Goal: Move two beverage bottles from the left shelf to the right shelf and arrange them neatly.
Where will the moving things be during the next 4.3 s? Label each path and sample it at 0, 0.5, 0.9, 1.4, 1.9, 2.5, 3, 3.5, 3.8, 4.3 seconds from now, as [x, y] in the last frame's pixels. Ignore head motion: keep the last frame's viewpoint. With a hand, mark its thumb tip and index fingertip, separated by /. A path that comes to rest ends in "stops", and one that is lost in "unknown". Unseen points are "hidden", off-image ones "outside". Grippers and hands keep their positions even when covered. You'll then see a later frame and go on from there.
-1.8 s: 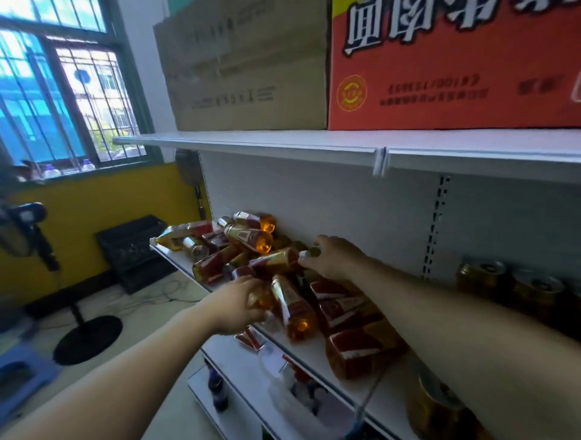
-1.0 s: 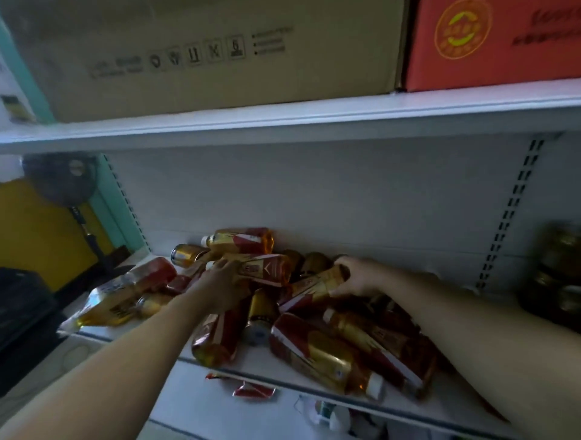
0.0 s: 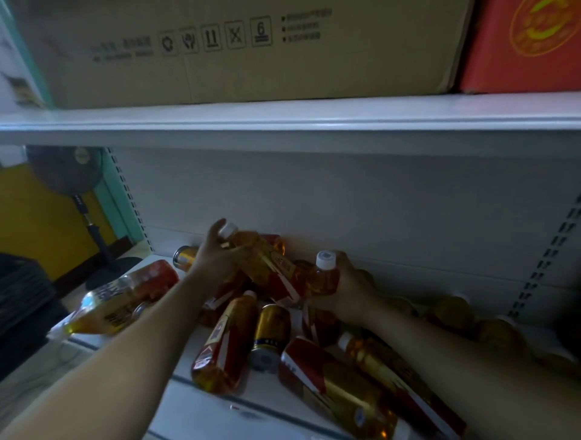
small amber bottle with red and gold label: [263, 265] [308, 253] outside hidden outside outside outside outside outside outside
small amber bottle with red and gold label: [322, 298] [425, 290] outside hidden hidden outside outside outside outside outside
left hand: [252, 250]/[242, 224] [296, 215]/[291, 202] outside unknown
right hand: [304, 297]/[318, 254] [435, 246]/[456, 235] outside unknown

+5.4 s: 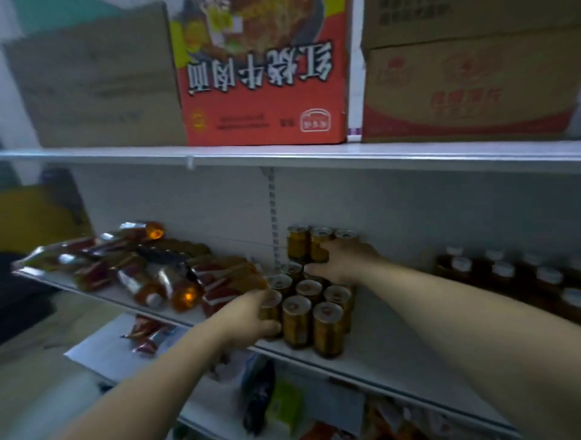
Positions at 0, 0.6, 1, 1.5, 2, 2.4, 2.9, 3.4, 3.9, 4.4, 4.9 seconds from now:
small amber bottle with red and gold label: [138, 281] [138, 281] [138, 289] [139, 269] [156, 257] [236, 293] [392, 369] [437, 331] [444, 330] [457, 327] [461, 314]
small amber bottle with red and gold label: [177, 288] [177, 288] [173, 290] [173, 257] [203, 272] [296, 329] outside [525, 374] [509, 347] [512, 344] [502, 329]
left hand: [283, 322]/[280, 292] [124, 303]/[125, 278] [126, 297]/[152, 270] [130, 281]/[149, 253] [155, 257]/[168, 249] [232, 299]/[249, 272] [405, 392]/[399, 341] [454, 349]/[434, 312] [452, 360]/[425, 310] [526, 376]/[431, 317] [513, 350]/[435, 306]
right hand: [300, 266]/[315, 248] [154, 270]/[174, 260] [154, 283]/[177, 275] [155, 253]/[182, 244] [196, 253]/[193, 261] [266, 305]/[296, 305] [483, 438]/outside [490, 363]/[541, 347] [485, 353]/[533, 331] [550, 295]/[561, 264] [546, 302]/[548, 270]

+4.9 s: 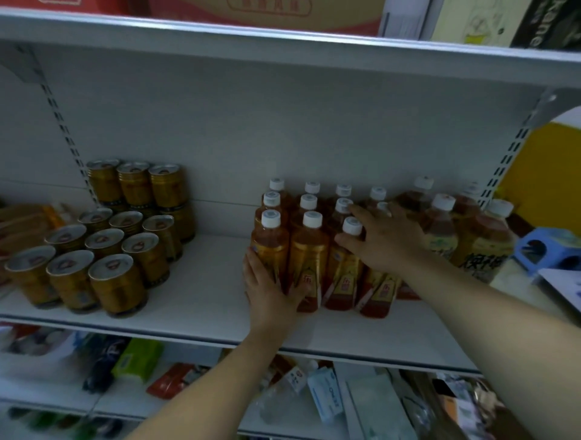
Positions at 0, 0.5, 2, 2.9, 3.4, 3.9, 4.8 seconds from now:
left hand: [309, 281]/[247, 247] [308, 285]/[246, 248] outside unknown
right hand: [335, 233]/[349, 201] [335, 233]/[350, 202] outside outside outside outside outside

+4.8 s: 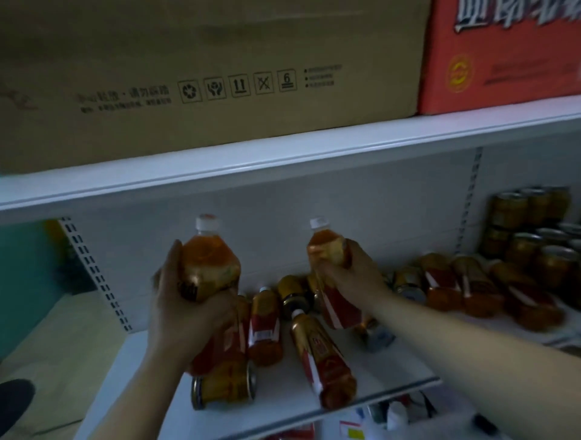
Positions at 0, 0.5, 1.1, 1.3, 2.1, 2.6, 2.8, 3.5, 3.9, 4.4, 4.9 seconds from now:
large amber bottle with lightning logo: [211, 295] outside outside outside outside outside outside outside outside outside outside
small amber bottle with red and gold label: [334, 275] outside outside outside outside outside outside outside outside outside outside
left hand: [237, 295]/[178, 236] outside/[530, 225] outside outside outside outside outside outside outside outside outside
right hand: [314, 257]/[326, 244] outside outside outside outside outside outside outside outside outside outside

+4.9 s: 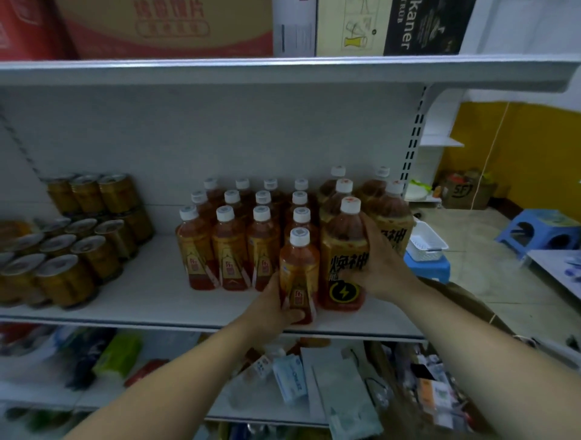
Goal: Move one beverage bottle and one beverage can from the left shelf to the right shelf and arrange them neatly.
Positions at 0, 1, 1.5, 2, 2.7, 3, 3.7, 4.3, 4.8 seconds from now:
gold beverage can: hidden outside outside outside outside outside outside [23, 206] [31, 206]
left hand: [305, 311]/[287, 265] outside outside outside outside outside outside outside outside
right hand: [332, 274]/[356, 209] outside outside outside outside outside outside [9, 211]/[9, 196] outside

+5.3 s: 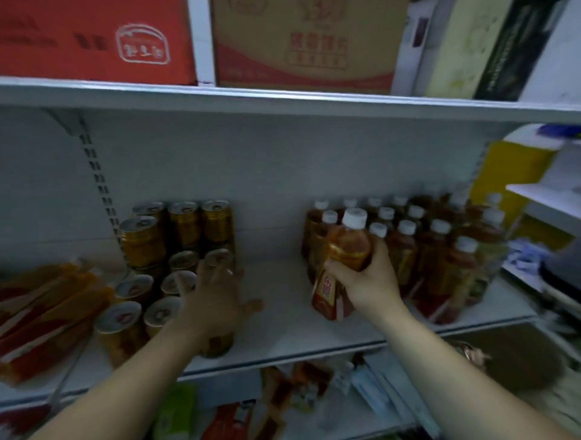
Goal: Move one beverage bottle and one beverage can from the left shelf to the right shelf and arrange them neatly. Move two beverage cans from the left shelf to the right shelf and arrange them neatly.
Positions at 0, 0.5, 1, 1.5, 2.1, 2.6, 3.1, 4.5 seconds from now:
small amber bottle with red and gold label: [341, 265] [376, 291] [383, 290] [430, 284] [440, 285] hidden hidden hidden
left hand: [264, 295]/[242, 262] [253, 304]/[234, 269] [398, 323]/[362, 276] [440, 310]/[399, 273] [419, 291]/[392, 267] [127, 387]/[103, 322] outside outside
right hand: [324, 260]/[349, 234] [357, 287]/[388, 262] [438, 232]/[451, 217] [466, 230]/[451, 222] [439, 224]/[435, 208] [142, 265]/[164, 243] outside outside

